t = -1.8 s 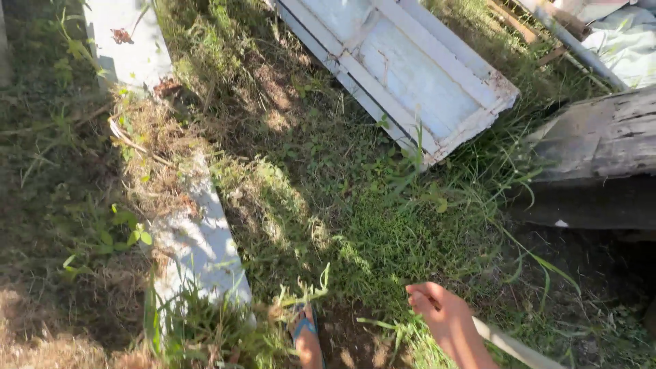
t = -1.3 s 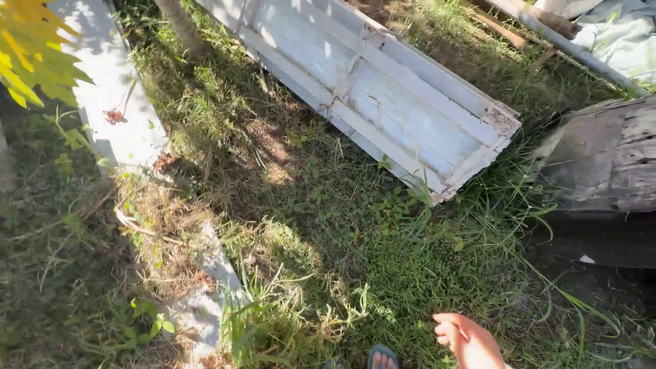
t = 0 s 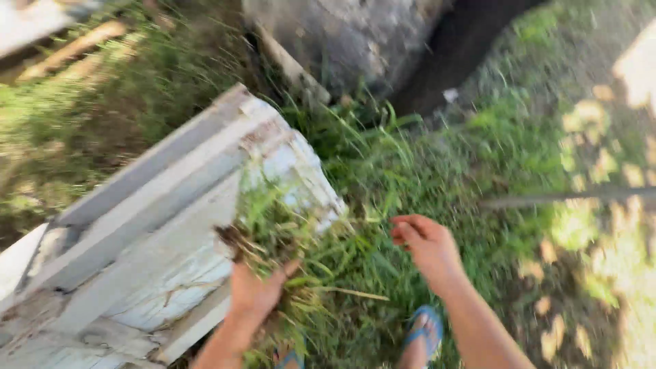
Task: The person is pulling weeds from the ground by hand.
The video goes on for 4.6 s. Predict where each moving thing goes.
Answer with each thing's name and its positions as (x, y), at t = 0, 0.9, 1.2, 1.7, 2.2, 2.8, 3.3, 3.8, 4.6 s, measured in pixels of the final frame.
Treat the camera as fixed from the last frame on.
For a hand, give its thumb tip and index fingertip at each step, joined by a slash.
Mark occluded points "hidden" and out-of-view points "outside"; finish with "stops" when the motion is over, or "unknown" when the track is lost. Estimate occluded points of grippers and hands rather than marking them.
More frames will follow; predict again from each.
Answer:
large bunch of green grass with roots: (279, 241) (354, 257) (398, 285) (397, 279) (425, 300) (627, 273) (559, 259) (543, 335) (543, 335)
left hand: (292, 262)/(276, 242) (325, 275)/(319, 263) (350, 273)/(359, 250) (338, 240)/(331, 231) (410, 249)/(412, 237) (456, 244)/(465, 213) (386, 235)/(392, 217) (336, 232)/(347, 223) (377, 239)/(387, 231)
right hand: (402, 228)/(393, 223) (438, 275)/(432, 270) (411, 277)/(410, 275) (482, 253)/(484, 250) (384, 261)/(389, 237) (641, 267)/(625, 257) (566, 301)/(569, 303) (425, 284)/(424, 278) (355, 279)/(356, 272)

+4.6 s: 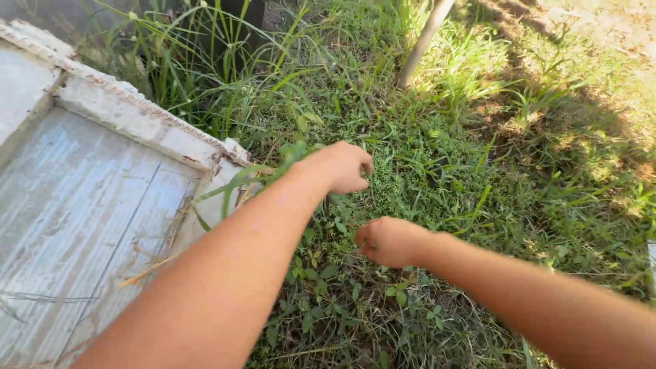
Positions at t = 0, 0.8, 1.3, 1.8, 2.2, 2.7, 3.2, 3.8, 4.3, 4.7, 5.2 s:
small tuft of dry grass stems: (384, 297) (415, 267) (506, 160) (470, 132) (502, 145) (541, 161) (541, 161) hidden hidden hidden hidden
left hand: (361, 186)/(369, 173) (409, 228)/(419, 215) (469, 177)/(463, 186) (491, 105)/(495, 134) (452, 147)/(423, 121) (332, 233)/(319, 211) (285, 295)/(280, 263) (272, 316)/(278, 275) (271, 316)/(276, 273) (279, 330)/(280, 285) (284, 333)/(285, 289)
right hand: (364, 255)/(360, 247) (439, 268)/(424, 260) (536, 162)/(526, 163) (474, 133)/(467, 127) (619, 75)/outside (375, 223)/(366, 219) (328, 269)/(319, 267) (306, 334)/(304, 336) (295, 314)/(296, 302) (279, 345)/(277, 324) (292, 324)/(289, 333)

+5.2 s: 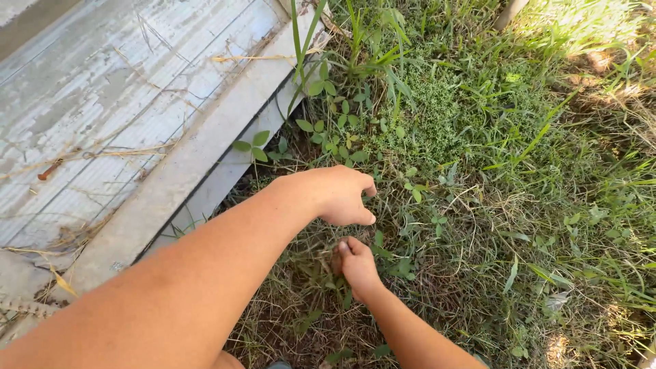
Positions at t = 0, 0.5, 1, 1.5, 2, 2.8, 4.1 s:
small bundle of stringy weeds: hidden hidden hidden (340, 277) (353, 261) (390, 236) (445, 136)
left hand: (368, 223)/(368, 192) (371, 228)/(372, 195) (367, 229)/(367, 196) (370, 229)/(371, 196) (369, 229)/(371, 195) (381, 271)/(360, 263) (410, 120)/(420, 125)
right hand: (339, 245)/(334, 251) (378, 240)/(382, 237) (342, 284)/(334, 265) (349, 281)/(343, 275) (358, 243)/(358, 246) (384, 216)/(384, 229) (490, 59)/(481, 67)

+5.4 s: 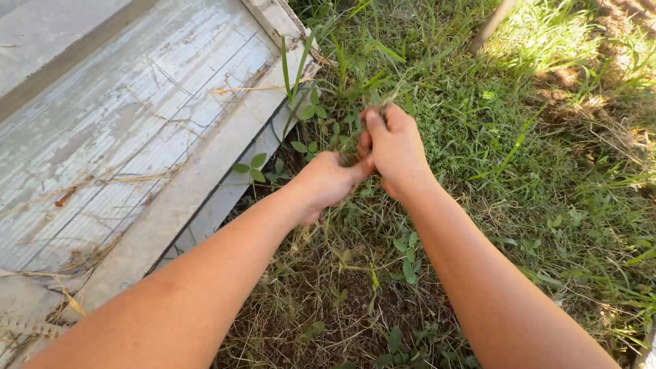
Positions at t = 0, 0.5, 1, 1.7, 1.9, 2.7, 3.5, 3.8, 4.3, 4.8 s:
small bundle of stringy weeds: (359, 154) (321, 155) (275, 138) (283, 133) (327, 169) (321, 156) (290, 139) (311, 158) (328, 179) (336, 184)
left hand: (373, 155)/(363, 178) (307, 116)/(320, 133) (288, 128)/(270, 124) (292, 123)/(270, 122) (349, 164)/(306, 144) (332, 159)/(323, 156) (304, 158)/(297, 147) (318, 175)/(304, 156) (327, 195)/(323, 172) (336, 199)/(332, 175)
right hand: (372, 111)/(365, 116) (316, 176)/(313, 174) (319, 182)/(315, 178) (328, 222)/(324, 230) (362, 178)/(356, 181) (347, 161)/(347, 157) (349, 232)/(345, 231) (360, 335)/(370, 332) (341, 280)/(349, 262) (349, 280)/(340, 269)

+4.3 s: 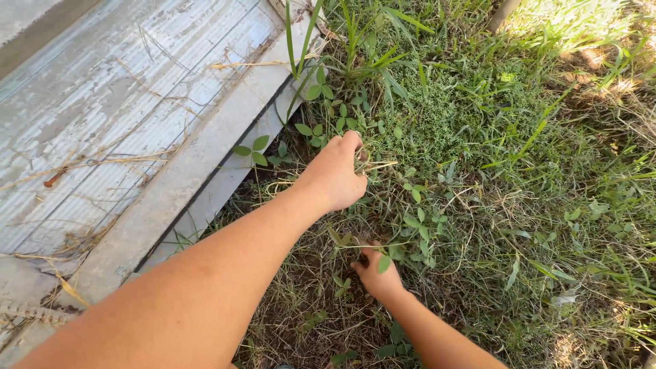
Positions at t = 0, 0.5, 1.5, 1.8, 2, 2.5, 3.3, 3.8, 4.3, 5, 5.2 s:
small bundle of stringy weeds: (361, 161) (369, 166) (370, 175) (370, 174) (373, 175) (378, 178) (382, 177) (406, 177) (426, 185) (354, 148) (351, 140)
left hand: (358, 178)/(356, 152) (367, 183)/(365, 157) (364, 193)/(365, 165) (364, 193)/(365, 161) (369, 195)/(367, 163) (369, 197)/(370, 164) (374, 197)/(376, 163) (417, 167)/(405, 159) (437, 176)/(411, 165) (369, 150)/(352, 144) (357, 146)/(334, 129)
right hand: (353, 265)/(363, 248) (362, 266)/(353, 254) (357, 261)/(348, 259) (344, 273)/(328, 246) (360, 270)/(343, 258) (366, 283)/(359, 280) (429, 204)/(426, 210) (445, 165)/(446, 165) (453, 177)/(452, 167) (357, 194)/(354, 159) (369, 183)/(363, 167)

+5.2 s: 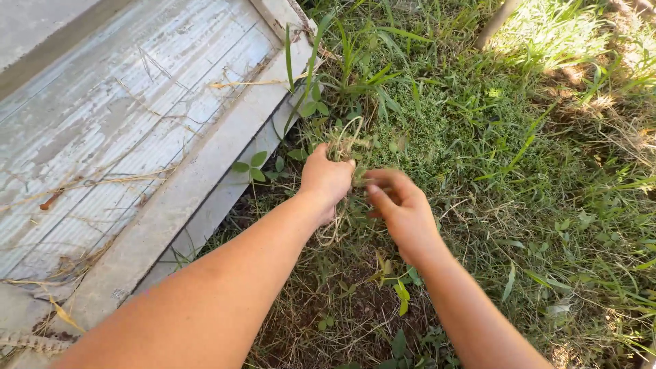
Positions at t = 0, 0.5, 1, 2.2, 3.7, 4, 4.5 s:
small bundle of stringy weeds: (346, 156) (349, 155) (358, 160) (385, 164) (364, 147) (376, 150) (378, 155)
left hand: (352, 161)/(330, 145) (348, 175)/(343, 155) (355, 178)/(349, 154) (410, 178)/(387, 164) (367, 165)/(361, 159) (381, 170)/(375, 160) (379, 174)/(369, 173)
right hand: (364, 197)/(358, 182) (351, 348)/(368, 335) (334, 285)/(325, 293) (433, 159)/(427, 168) (356, 271)/(354, 267) (343, 274)/(342, 272) (350, 312)/(346, 312)

